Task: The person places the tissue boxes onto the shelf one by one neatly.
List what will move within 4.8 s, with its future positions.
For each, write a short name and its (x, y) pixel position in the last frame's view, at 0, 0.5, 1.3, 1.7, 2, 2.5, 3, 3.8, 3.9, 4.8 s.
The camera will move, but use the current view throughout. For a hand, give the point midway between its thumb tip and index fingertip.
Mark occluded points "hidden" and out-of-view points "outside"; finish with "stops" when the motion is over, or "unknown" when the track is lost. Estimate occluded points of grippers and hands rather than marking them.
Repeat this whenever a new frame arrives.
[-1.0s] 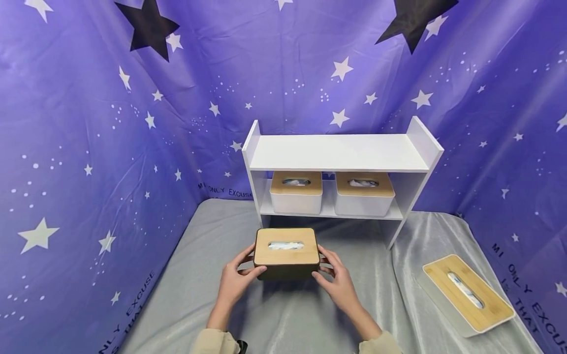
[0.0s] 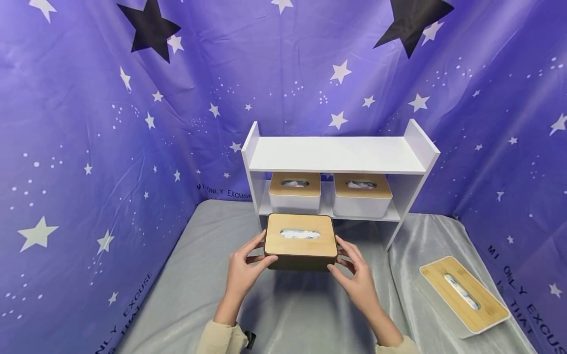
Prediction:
dark tissue box with wooden lid: (300, 241) (303, 233) (308, 210) (310, 189) (312, 175) (310, 163) (306, 160) (301, 153) (300, 151) (296, 146)
left hand: (274, 244) (275, 238) (276, 217) (276, 195) (278, 179) (279, 162) (277, 159) (274, 172) (274, 172) (280, 180)
right hand: (337, 252) (341, 246) (350, 224) (355, 204) (356, 188) (352, 171) (346, 164) (339, 172) (337, 171) (324, 179)

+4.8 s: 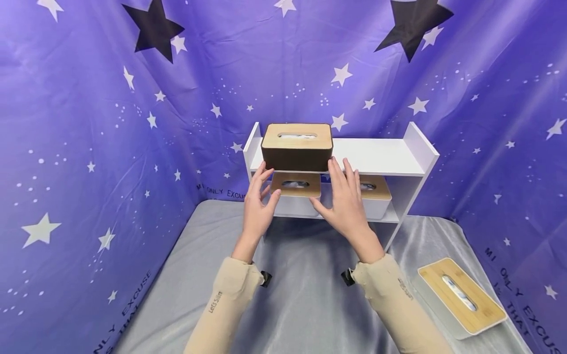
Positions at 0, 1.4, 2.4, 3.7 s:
left hand: (281, 180) (353, 231) (408, 260) (426, 284)
right hand: (325, 180) (367, 229) (455, 281) (499, 318)

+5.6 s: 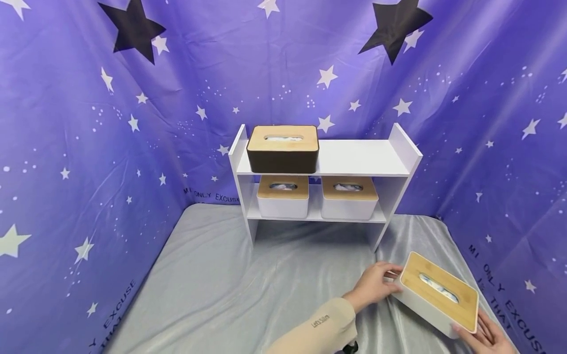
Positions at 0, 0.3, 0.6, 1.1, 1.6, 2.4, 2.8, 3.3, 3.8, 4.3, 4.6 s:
white tissue box with wooden lid: (436, 294) (435, 283) (431, 274) (421, 259) (407, 238) (386, 201) (382, 187) (373, 180) (370, 174) (369, 168) (368, 166)
left hand: (409, 282) (407, 273) (402, 264) (389, 253) (371, 237) (349, 205) (344, 192) (339, 184) (337, 177) stops

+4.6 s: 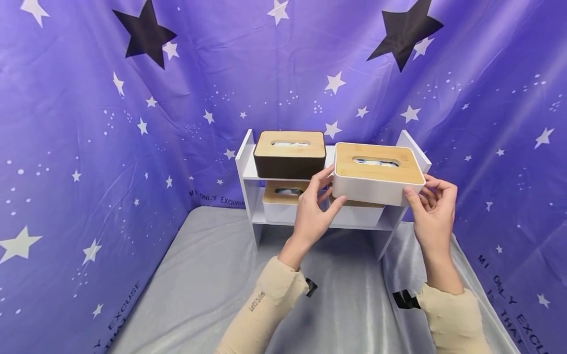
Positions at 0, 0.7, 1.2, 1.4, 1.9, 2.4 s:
white tissue box with wooden lid: (377, 173) (376, 167) (375, 164) (374, 161) (373, 157) (373, 155)
right hand: (424, 185) (422, 180) (416, 179) (414, 179) (407, 180) (403, 177)

